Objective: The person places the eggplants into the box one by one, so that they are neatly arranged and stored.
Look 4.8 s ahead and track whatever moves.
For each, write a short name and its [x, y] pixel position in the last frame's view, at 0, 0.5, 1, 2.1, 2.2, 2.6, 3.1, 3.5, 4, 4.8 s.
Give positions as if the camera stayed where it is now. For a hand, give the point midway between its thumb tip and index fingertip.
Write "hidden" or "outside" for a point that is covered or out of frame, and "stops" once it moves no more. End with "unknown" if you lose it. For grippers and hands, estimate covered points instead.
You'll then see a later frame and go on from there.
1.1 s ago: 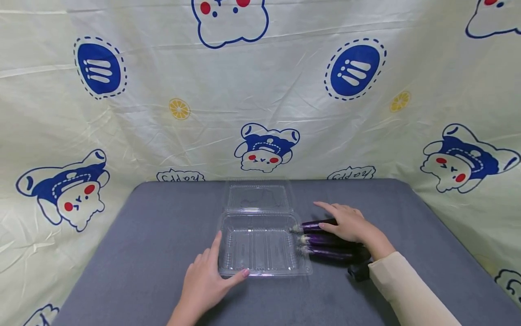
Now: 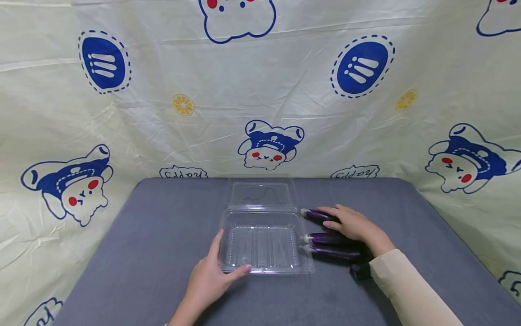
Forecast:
purple eggplant: [330, 220] [327, 203] [288, 207] [264, 231] [264, 231] [263, 228] stops
right hand: [329, 214] [326, 199] [288, 206] [265, 232] [266, 231] [267, 227] [278, 220] [306, 216] [329, 223] [326, 231]

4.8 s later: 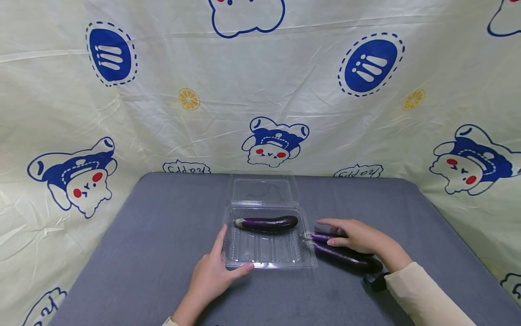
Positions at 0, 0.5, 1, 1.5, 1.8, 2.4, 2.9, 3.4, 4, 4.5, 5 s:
purple eggplant: [338, 240] [338, 233] [338, 236] [339, 216] [324, 209] [286, 223] [280, 232] [273, 237] [271, 237] [267, 237] [266, 238]
right hand: [329, 230] [332, 226] [332, 231] [335, 212] [321, 205] [285, 220] [276, 229] [269, 233] [269, 232] [266, 236] [267, 238]

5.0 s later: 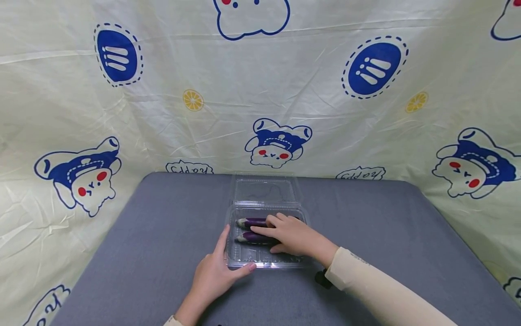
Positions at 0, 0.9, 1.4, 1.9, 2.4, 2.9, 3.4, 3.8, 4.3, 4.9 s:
purple eggplant: [342, 260] [342, 260] [342, 260] [345, 268] [354, 249] [325, 229] [292, 238] [283, 248] [278, 253] [272, 254]
right hand: [269, 239] [316, 224] [328, 243] [329, 253] [341, 231] [320, 220] [289, 234] [280, 245] [273, 251] [267, 253]

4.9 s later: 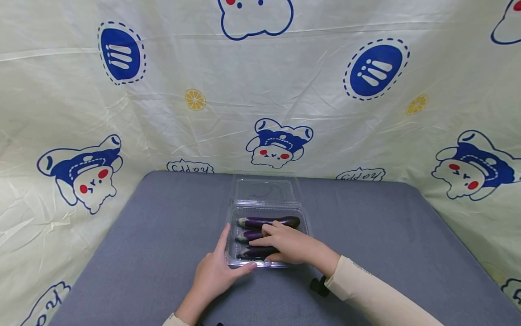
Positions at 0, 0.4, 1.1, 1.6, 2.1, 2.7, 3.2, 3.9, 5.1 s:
left hand: [252, 240] [252, 241] [252, 240] [251, 240] [240, 226] [230, 206] [236, 200] [242, 198] [237, 194]
right hand: [267, 252] [266, 252] [270, 246] [288, 236] [306, 220] [314, 200] [313, 195] [310, 194] [311, 198]

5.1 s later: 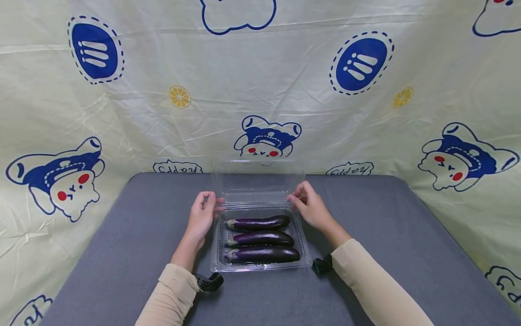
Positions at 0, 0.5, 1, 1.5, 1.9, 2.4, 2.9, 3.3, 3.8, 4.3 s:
clear plastic clamshell box: [260, 228] [262, 230] [262, 234] [263, 236] stops
left hand: [226, 194] [227, 198] [229, 203] [229, 207] [228, 213] [229, 221] [228, 239] [232, 238] stops
right hand: [301, 195] [302, 203] [305, 208] [312, 208] [309, 214] [310, 222] [313, 236] stops

